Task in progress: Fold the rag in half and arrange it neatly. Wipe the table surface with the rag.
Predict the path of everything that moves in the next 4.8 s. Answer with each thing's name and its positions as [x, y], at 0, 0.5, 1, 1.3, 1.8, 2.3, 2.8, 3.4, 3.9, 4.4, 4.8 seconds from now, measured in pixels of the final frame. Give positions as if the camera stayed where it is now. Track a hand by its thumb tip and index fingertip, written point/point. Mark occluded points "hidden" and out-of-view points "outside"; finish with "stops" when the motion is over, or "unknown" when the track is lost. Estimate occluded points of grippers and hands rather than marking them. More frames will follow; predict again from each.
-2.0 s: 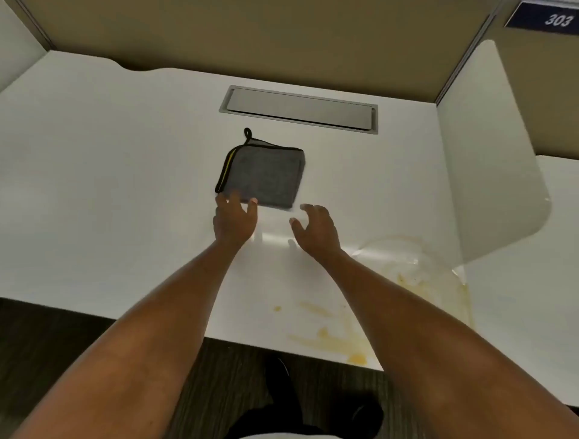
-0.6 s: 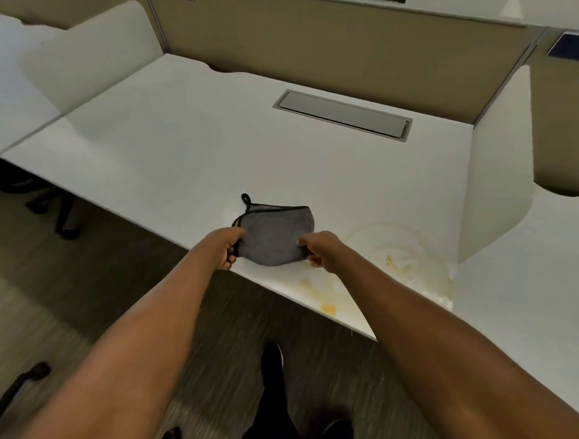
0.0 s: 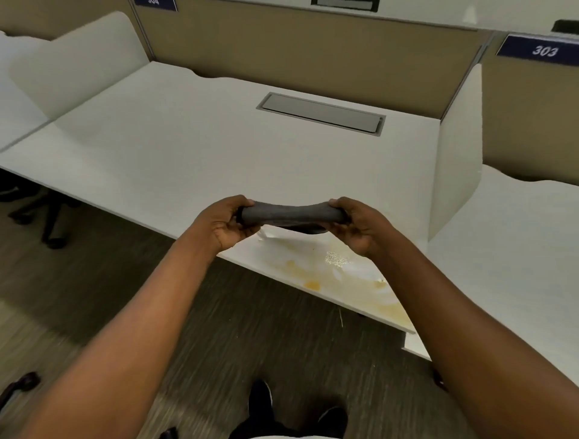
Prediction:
gray rag with black and yellow trim: [291, 215] [287, 227] [281, 238] [280, 235] [315, 197] [281, 243] [297, 202] [353, 225] [355, 250] [380, 208] [331, 242]
left hand: [256, 208]/[252, 205] [255, 202]/[255, 205] [232, 220]/[232, 226] [225, 224]/[222, 218] [223, 228]/[222, 218] [220, 229]/[221, 217] [220, 229]/[222, 217] [237, 220]/[231, 213] [266, 234]/[264, 222] stops
right hand: [327, 207]/[330, 208] [323, 209]/[323, 211] [301, 232]/[317, 220] [255, 254]/[257, 220] [286, 193]/[300, 178] [264, 254]/[260, 233] [270, 198]/[281, 182] [325, 211]/[340, 199] [318, 244]/[328, 225] [352, 200]/[362, 186] [301, 235]/[320, 219]

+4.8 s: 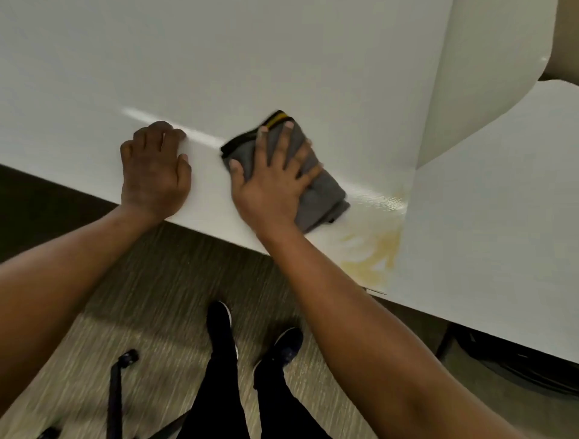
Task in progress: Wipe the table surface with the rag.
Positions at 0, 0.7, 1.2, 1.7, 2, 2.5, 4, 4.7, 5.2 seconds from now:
gray rag with black and yellow trim: [284, 175] [318, 207] [384, 172] [300, 159] [380, 228] [310, 179] [349, 168] [267, 192] [327, 214]
left hand: [182, 161]/[176, 139] [180, 161]/[175, 138] [180, 160]/[176, 138] [175, 159]/[174, 138] [176, 160]/[173, 138] [176, 160]/[173, 138] [168, 153]/[166, 131] [175, 158]/[176, 137] [102, 151]/[89, 124]
right hand: [237, 164]/[268, 136] [264, 188]/[297, 160] [348, 151]/[377, 132] [263, 157]/[289, 126] [344, 211]/[379, 188] [269, 184]/[293, 146] [303, 179]/[308, 142] [224, 208]/[234, 162] [286, 220]/[326, 170]

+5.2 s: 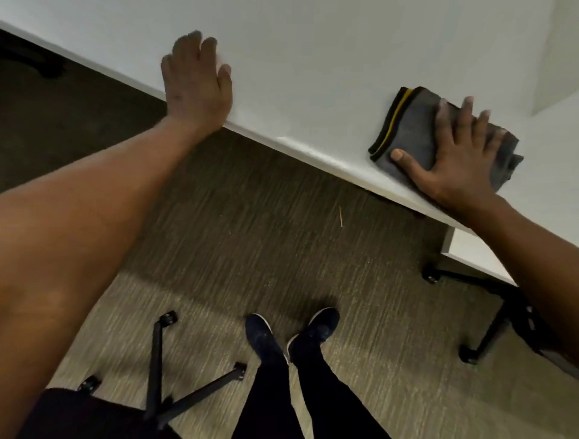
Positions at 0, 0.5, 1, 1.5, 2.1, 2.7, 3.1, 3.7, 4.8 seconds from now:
gray rag with black and yellow trim: [443, 148] [271, 104] [315, 131] [248, 98] [420, 176] [386, 158] [456, 190] [400, 166] [478, 230]
left hand: [220, 68]/[206, 42] [178, 63]/[162, 34] [175, 61]/[161, 32] [172, 64]/[160, 34] [347, 110]/[322, 74] [336, 109]/[324, 72] [341, 110]/[326, 73] [344, 112]/[330, 82] [469, 169]/[460, 135]
right hand: [398, 153]/[443, 104] [228, 139]/[248, 65] [273, 162]/[294, 92] [207, 129]/[210, 64] [379, 205]/[393, 146] [335, 186]/[352, 123] [415, 218]/[431, 162] [349, 188]/[375, 129] [505, 192]/[474, 203]

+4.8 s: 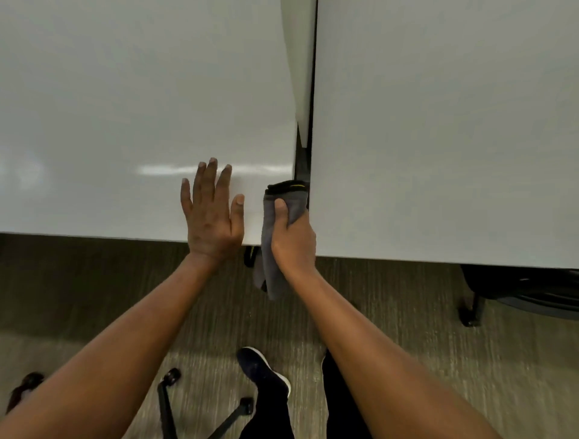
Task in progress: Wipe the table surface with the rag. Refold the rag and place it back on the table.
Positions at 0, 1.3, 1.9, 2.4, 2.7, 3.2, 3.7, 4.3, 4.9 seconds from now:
gray rag with black and yellow trim: [283, 237] [290, 158] [252, 190] [132, 140] [80, 177] [230, 218] [235, 246] [217, 239] [177, 162]
left hand: [235, 196]/[224, 169] [237, 198]/[226, 170] [155, 194]/[145, 169] [34, 185]/[20, 172] [19, 184]/[15, 172] [109, 211]/[81, 186] [185, 231]/[203, 227] [187, 192]/[199, 172] [124, 148]/[160, 167]
right hand: [279, 201]/[282, 212] [274, 137]/[301, 138] [217, 192]/[269, 154] [79, 160]/[136, 112] [60, 213]/[60, 170] [203, 239]/[211, 195] [228, 214]/[244, 216] [244, 164]/[251, 208] [132, 101]/[172, 72]

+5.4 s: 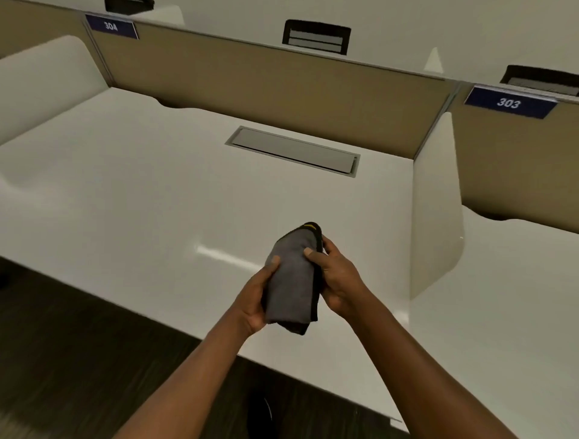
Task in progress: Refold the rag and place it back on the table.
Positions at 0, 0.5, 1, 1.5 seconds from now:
gray rag with black and yellow trim: [293, 279] [262, 204] [252, 210] [253, 211]
left hand: [286, 260]/[296, 267] [258, 186]/[243, 196] [254, 225]/[248, 204] [257, 230]/[250, 210]
right hand: [303, 252]/[311, 237] [282, 189]/[296, 178] [257, 232]/[266, 214] [258, 237]/[270, 228]

